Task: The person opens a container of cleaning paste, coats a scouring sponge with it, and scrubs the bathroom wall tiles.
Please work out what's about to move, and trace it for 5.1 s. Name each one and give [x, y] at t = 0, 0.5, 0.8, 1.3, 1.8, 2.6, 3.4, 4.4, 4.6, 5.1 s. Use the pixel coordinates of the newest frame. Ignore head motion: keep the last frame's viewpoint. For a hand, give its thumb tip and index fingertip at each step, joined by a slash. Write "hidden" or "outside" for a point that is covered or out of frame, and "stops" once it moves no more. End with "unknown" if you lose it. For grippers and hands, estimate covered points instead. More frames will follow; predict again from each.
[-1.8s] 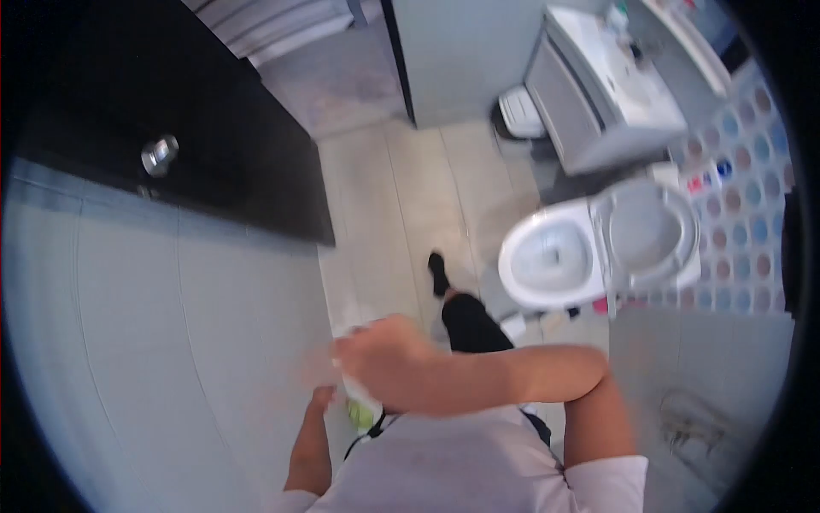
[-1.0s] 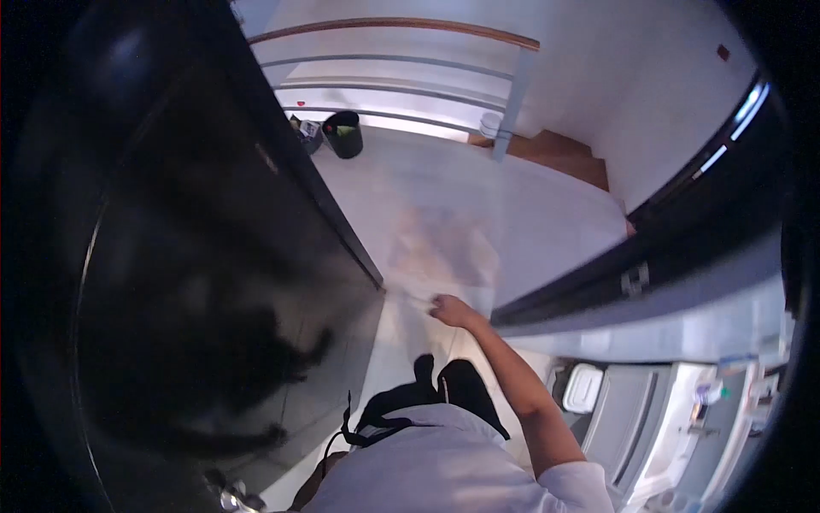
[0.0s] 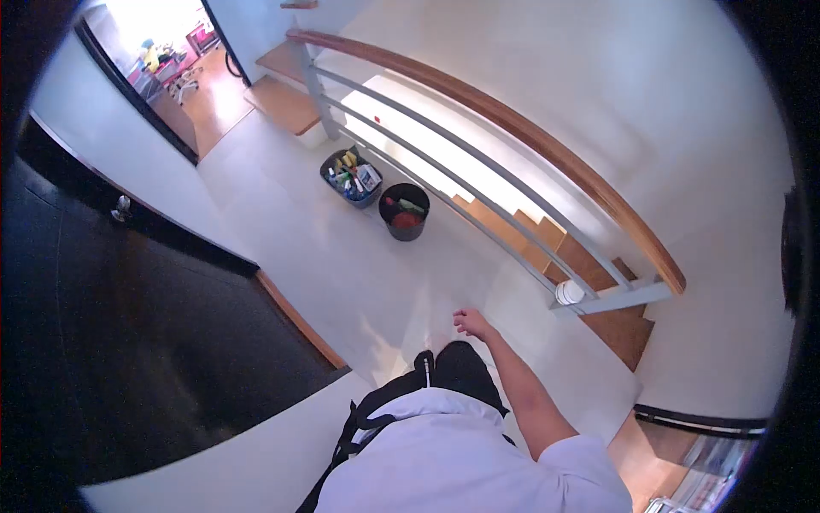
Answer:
white cleaning paste tub: [368, 178] [368, 178] [368, 178] [368, 178] [368, 178] [368, 178] [366, 176] [338, 178] stops
Spotless-labeled tub lid: [366, 177] [366, 177] [366, 177] [366, 177] [366, 177] [366, 177] [363, 175] [342, 176] [340, 163] [343, 171]
red cloth: [405, 222] [405, 222] [405, 222] [405, 222] [407, 231] [419, 235] stops
left hand: [335, 445]/[334, 444] [339, 387]/[341, 394] [351, 379]/[356, 393] [315, 326]/[318, 338] [321, 295]/[323, 308] [333, 295]/[333, 301] [330, 285]/[330, 287] [330, 181]/[344, 188] [334, 181]/[347, 187] [337, 182]/[348, 189]
right hand: [455, 319]/[453, 316] [439, 257]/[440, 260] [401, 219]/[401, 221] [405, 233]/[406, 231] [408, 231]/[409, 228] [404, 209]/[413, 213] [373, 180]/[378, 180] [350, 159]/[346, 155] [344, 152]/[338, 148] [344, 167]/[345, 159]

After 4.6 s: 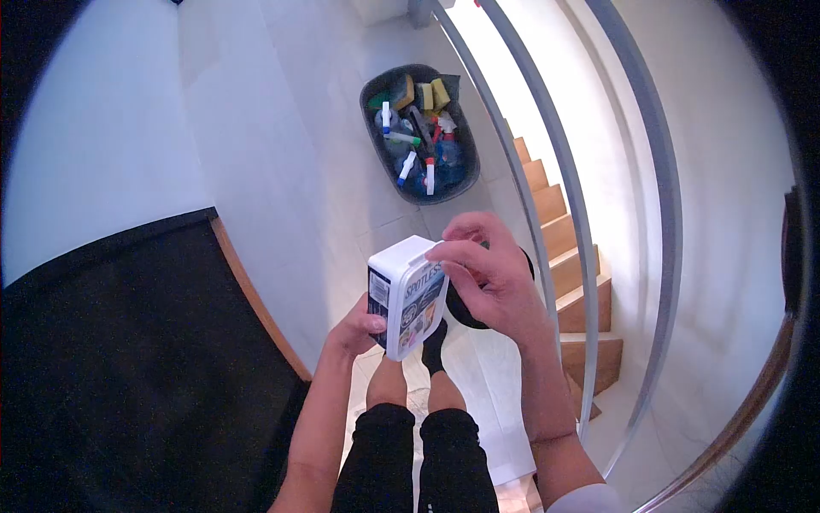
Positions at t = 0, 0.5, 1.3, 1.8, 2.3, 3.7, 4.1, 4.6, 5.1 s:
white cleaning paste tub: [404, 295] [404, 320] [369, 316] [366, 319] [348, 296] [434, 397] outside outside outside
Spotless-labeled tub lid: [422, 301] [420, 331] [456, 410] [478, 406] [514, 389] [493, 225] outside hidden hidden
dark green scouring sponge: hidden hidden [367, 305] [394, 302] [459, 268] [556, 176] [620, 508] outside outside
left hand: [381, 327]/[408, 286] [387, 344]/[409, 313] [319, 334]/[374, 300] [317, 332]/[370, 299] [306, 309]/[355, 279] [400, 416]/[430, 388] outside outside outside
right hand: [453, 270]/[441, 253] [428, 320]/[444, 291] [413, 357]/[414, 326] [441, 321]/[438, 302] [512, 284]/[491, 295] [601, 216]/[581, 206] outside/[633, 500] outside outside

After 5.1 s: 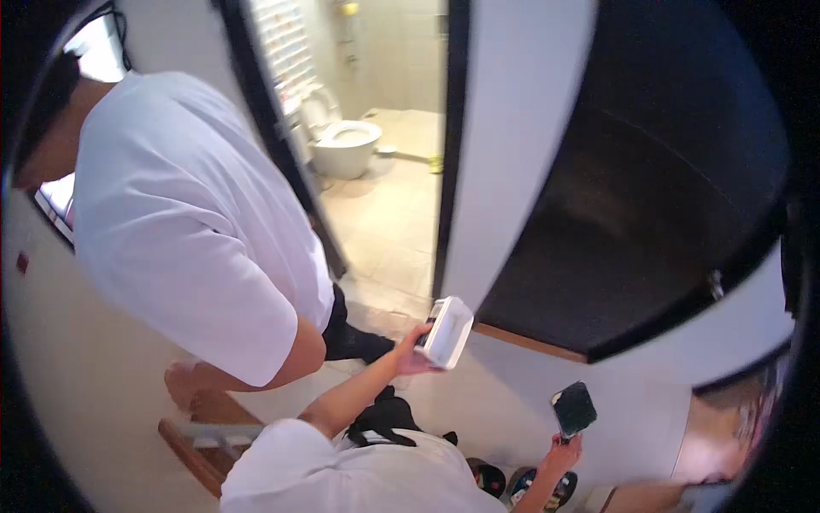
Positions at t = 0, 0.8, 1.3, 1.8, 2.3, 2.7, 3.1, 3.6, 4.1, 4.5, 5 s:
white cleaning paste tub: [446, 332] [382, 284] [364, 149] [368, 117] [350, 125] [363, 95] [381, 89] [393, 85] [406, 71] [408, 76] [421, 92]
dark green scouring sponge: [574, 409] [485, 248] [470, 129] [518, 134] [526, 154] [513, 125] [504, 107] [494, 88] [443, 67] [447, 69] [444, 95]
left hand: [429, 325]/[454, 331] [375, 284]/[390, 296] [346, 162]/[359, 165] [356, 125]/[366, 129] [339, 133]/[346, 138] [352, 101]/[360, 106] [371, 95]/[378, 99] [385, 92]/[389, 97] [402, 81]/[406, 81] [408, 83]/[407, 87] [420, 98]/[422, 103]
right hand: [580, 437]/[576, 431] [505, 254]/[498, 251] [483, 132]/[480, 134] [527, 136]/[525, 136] [527, 158]/[524, 157] [462, 156]/[460, 155] [477, 140]/[473, 140] [500, 88]/[498, 89] [449, 65]/[448, 65] [452, 66]/[451, 68] [448, 92]/[448, 92]

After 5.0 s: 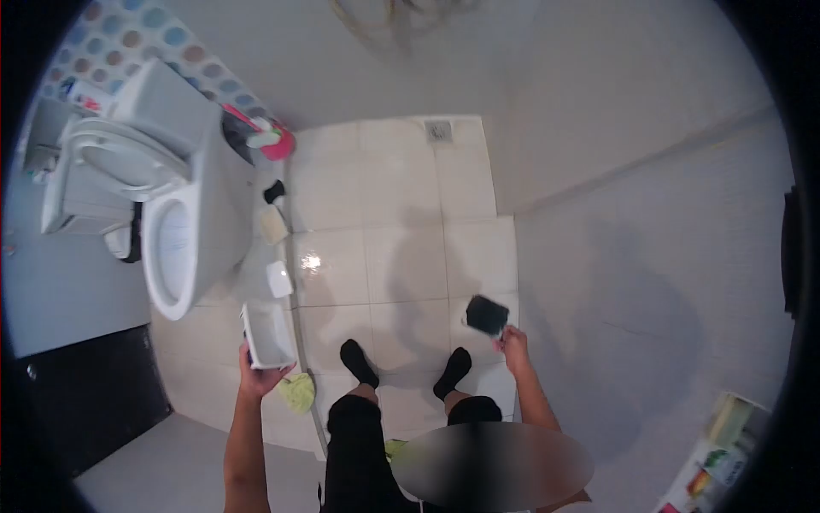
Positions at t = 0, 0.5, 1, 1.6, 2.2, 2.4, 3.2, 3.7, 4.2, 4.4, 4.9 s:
white cleaning paste tub: [268, 333] [362, 237] [364, 239] [378, 234] [313, 251] [320, 253] [265, 278] stops
dark green scouring sponge: [487, 315] [443, 240] [447, 234] [475, 223] [502, 223] [500, 228] [450, 250] [418, 263] [445, 234] [442, 219] [417, 232]
left hand: [246, 341]/[272, 333] [351, 234]/[363, 236] [353, 236]/[367, 236] [365, 230]/[380, 230] [307, 254]/[321, 253] [308, 258]/[316, 262] [261, 286]/[269, 287] [336, 262]/[327, 249] [394, 264]/[380, 232] [394, 264]/[379, 231] unknown
right hand: [502, 328]/[499, 331] [457, 253]/[456, 250] [448, 249]/[443, 237] [466, 231]/[468, 221] [497, 230]/[503, 222] [494, 232]/[501, 226] [494, 230]/[502, 222] [424, 264]/[417, 255] [442, 241]/[440, 233] [439, 226]/[437, 218] [423, 234]/[423, 226]

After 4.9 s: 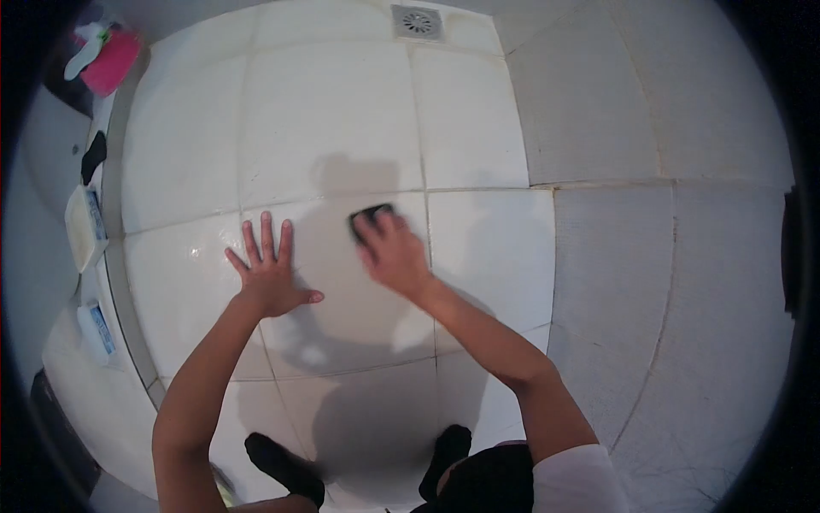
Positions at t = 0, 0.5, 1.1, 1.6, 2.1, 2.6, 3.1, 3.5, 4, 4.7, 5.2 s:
dark green scouring sponge: [373, 223] [509, 210] [574, 102] [551, 125] [515, 202] hidden [743, 163] hidden [274, 246] [102, 328] [80, 373]
right hand: [386, 229]/[386, 208] [497, 214]/[503, 193] [571, 129]/[573, 107] [558, 148]/[557, 130] [520, 224]/[518, 201] unknown

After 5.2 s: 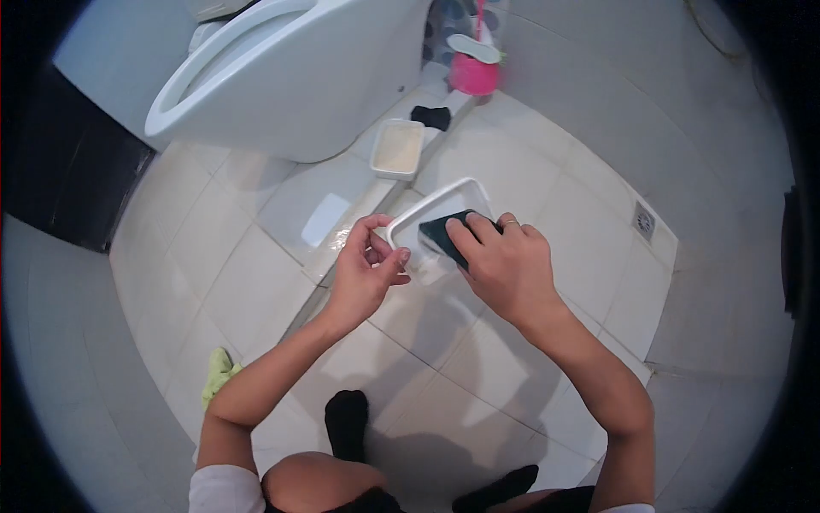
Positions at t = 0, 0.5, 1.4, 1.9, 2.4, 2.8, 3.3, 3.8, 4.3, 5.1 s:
white cleaning paste tub: [438, 226] [539, 278] [531, 272] [483, 259] stops
dark green scouring sponge: [454, 236] [536, 277] [561, 279] [629, 290] hidden hidden hidden hidden hidden hidden
left hand: [405, 249]/[391, 222] [527, 290]/[527, 256] [516, 284]/[524, 248] [465, 263]/[463, 243] [541, 316]/[557, 286] [563, 345]/[557, 293] [556, 342]/[554, 291] [551, 344]/[554, 291] stops
right hand: [474, 253]/[469, 234] [538, 292]/[545, 280] [555, 301]/[558, 292] [644, 300]/[627, 272] unknown

